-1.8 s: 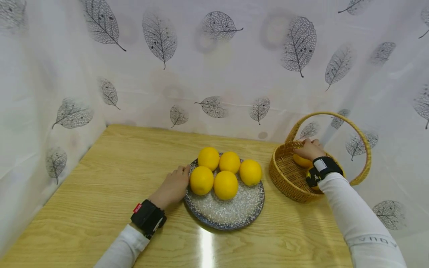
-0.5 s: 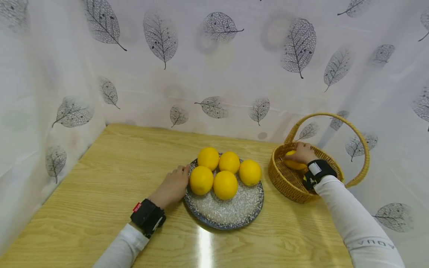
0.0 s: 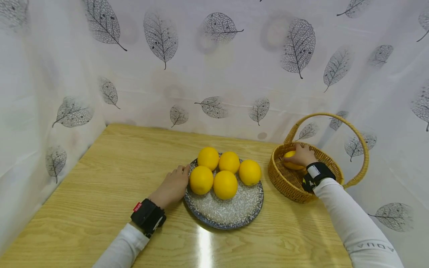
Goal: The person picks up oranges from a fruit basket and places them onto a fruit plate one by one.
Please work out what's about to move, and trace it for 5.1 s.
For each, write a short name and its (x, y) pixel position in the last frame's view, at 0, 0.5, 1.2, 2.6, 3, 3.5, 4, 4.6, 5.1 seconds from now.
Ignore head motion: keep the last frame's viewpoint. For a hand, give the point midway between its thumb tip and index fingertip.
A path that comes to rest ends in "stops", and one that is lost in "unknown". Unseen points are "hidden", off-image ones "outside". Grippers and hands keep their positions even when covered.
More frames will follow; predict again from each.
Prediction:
oval yellow orange: (294, 160) (295, 161) (294, 159) (293, 157) (289, 159) (277, 169) (261, 180) (250, 188) (246, 192)
right hand: (291, 153) (290, 155) (290, 153) (288, 152) (284, 156) (274, 166) (257, 177) (244, 186) (240, 190)

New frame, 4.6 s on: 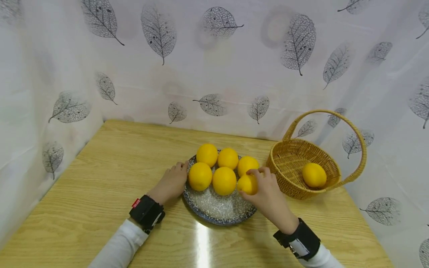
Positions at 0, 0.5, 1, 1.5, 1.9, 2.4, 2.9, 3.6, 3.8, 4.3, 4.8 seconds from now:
oval yellow orange: (249, 185) (246, 190) (246, 192) (247, 195) stops
right hand: (243, 184) (240, 188) (240, 190) (240, 191) (240, 187) (241, 186) (247, 181) (270, 155) (282, 151) (301, 157) (310, 169)

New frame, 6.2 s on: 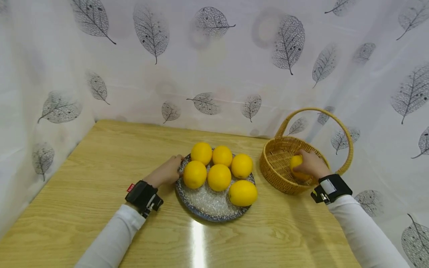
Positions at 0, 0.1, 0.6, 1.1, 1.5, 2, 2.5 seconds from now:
yellow orange: (301, 167) (300, 165) (291, 162) (271, 169) (245, 179) (217, 192) (211, 199)
right hand: (295, 163) (294, 162) (285, 160) (267, 168) (241, 179) (213, 195) (207, 202)

